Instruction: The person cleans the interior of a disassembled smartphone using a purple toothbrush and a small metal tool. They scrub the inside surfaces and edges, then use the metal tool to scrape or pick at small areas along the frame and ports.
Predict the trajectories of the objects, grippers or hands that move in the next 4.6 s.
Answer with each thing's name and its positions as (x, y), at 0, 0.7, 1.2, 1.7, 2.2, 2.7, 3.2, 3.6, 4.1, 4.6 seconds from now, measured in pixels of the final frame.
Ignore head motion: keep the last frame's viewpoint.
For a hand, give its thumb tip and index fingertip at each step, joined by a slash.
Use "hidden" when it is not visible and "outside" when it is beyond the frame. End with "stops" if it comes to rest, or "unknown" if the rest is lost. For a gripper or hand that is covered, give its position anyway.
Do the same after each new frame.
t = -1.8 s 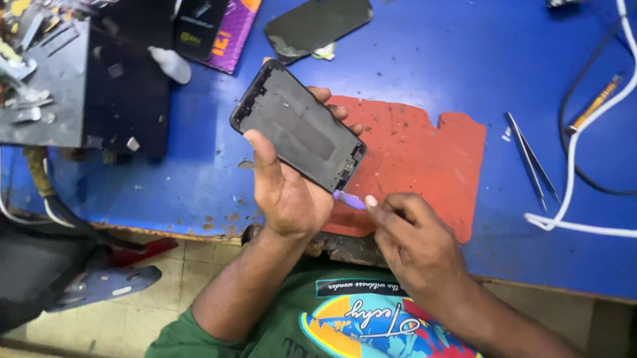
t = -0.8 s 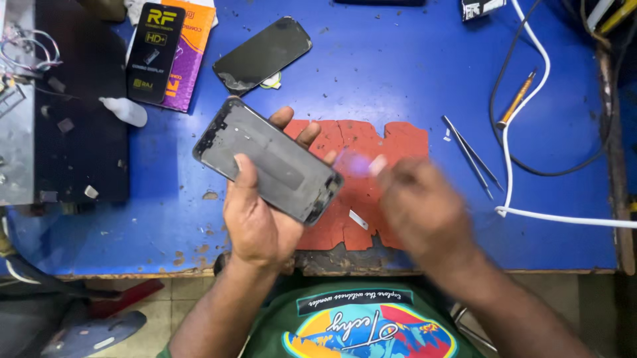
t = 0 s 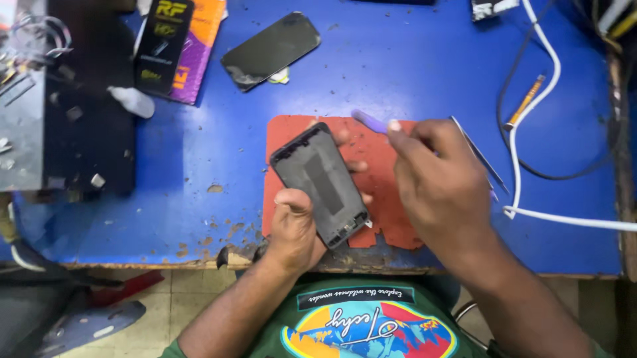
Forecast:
disassembled smartphone frame: (320, 185) (330, 187) (331, 194) (311, 178) (319, 196) (330, 204) (316, 191) (308, 195) (305, 196) (291, 194)
purple toothbrush: (380, 126) (344, 136) (357, 144) (395, 181) (311, 182) (326, 160) (382, 141) (436, 145) (450, 174) (450, 174)
left hand: (290, 201)/(334, 139) (308, 183)/(344, 161) (303, 194)/(344, 163) (312, 176)/(306, 115) (345, 211)/(324, 133) (332, 238)/(338, 139) (330, 211)/(318, 133) (305, 202)/(309, 121) (268, 180)/(306, 123) (227, 174)/(284, 125)
right hand: (394, 156)/(384, 131) (376, 167)/(368, 141) (373, 176)/(372, 151) (413, 203)/(409, 182) (329, 205)/(317, 179) (348, 183)/(335, 160) (396, 166)/(385, 144) (442, 161)/(443, 148) (394, 216)/(387, 203) (368, 227)/(375, 222)

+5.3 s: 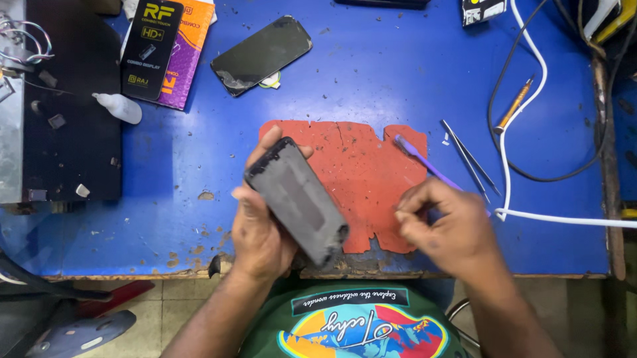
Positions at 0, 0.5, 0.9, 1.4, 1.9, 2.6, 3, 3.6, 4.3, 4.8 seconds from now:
disassembled smartphone frame: (297, 201) (353, 204) (340, 211) (357, 206) stops
small metal blade: (375, 202) (393, 188) (320, 197) (309, 203) (306, 193) (305, 197) (306, 196) (301, 193) stops
left hand: (234, 195)/(274, 135) (319, 239)/(305, 176) (316, 254)/(322, 227) (315, 257)/(326, 223) (313, 260)/(325, 223) (313, 258)/(325, 223) (314, 262)/(326, 226) (316, 257)/(325, 225) (315, 254)/(325, 230) (315, 254)/(323, 231)
right hand: (403, 218)/(409, 214) (407, 194)/(407, 181) (339, 203)/(338, 194) (326, 211)/(321, 198) (322, 202)/(321, 193) (325, 208)/(320, 197) (327, 205)/(323, 195) (318, 204)/(318, 195) stops

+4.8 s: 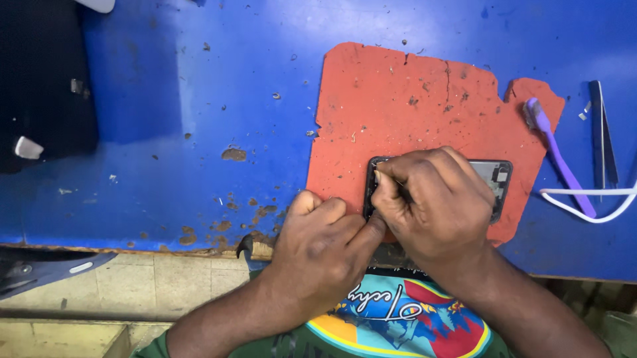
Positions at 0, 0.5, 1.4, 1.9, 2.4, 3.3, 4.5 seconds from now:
disassembled smartphone frame: (438, 189) (438, 189) (424, 173) (436, 167) stops
small metal blade: (376, 170) (392, 166) (447, 163) (392, 175) (369, 180) (367, 179) (375, 171)
left hand: (367, 244)/(383, 217) (363, 243)/(386, 207) (401, 231)/(383, 155) (379, 238)/(401, 212) (365, 249)/(379, 225) (366, 248)/(374, 234) (366, 246)/(375, 233)
right hand: (382, 173)/(394, 174) (392, 174)/(409, 177) (462, 177)/(463, 164) (403, 186)/(402, 175) (383, 187)/(384, 175) (377, 184)/(382, 175) (379, 177)/(390, 176)

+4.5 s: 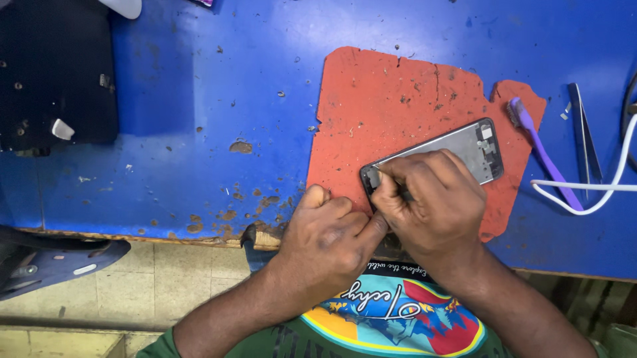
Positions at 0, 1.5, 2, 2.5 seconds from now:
small metal blade: (375, 168) (374, 170) (406, 156) (462, 128)
left hand: (367, 242)/(376, 229) (365, 239)/(379, 223) (369, 232)/(394, 200) (378, 232)/(397, 200)
right hand: (379, 175)/(389, 173) (379, 176)/(389, 176) (414, 163)/(421, 162) (467, 136)/(478, 143)

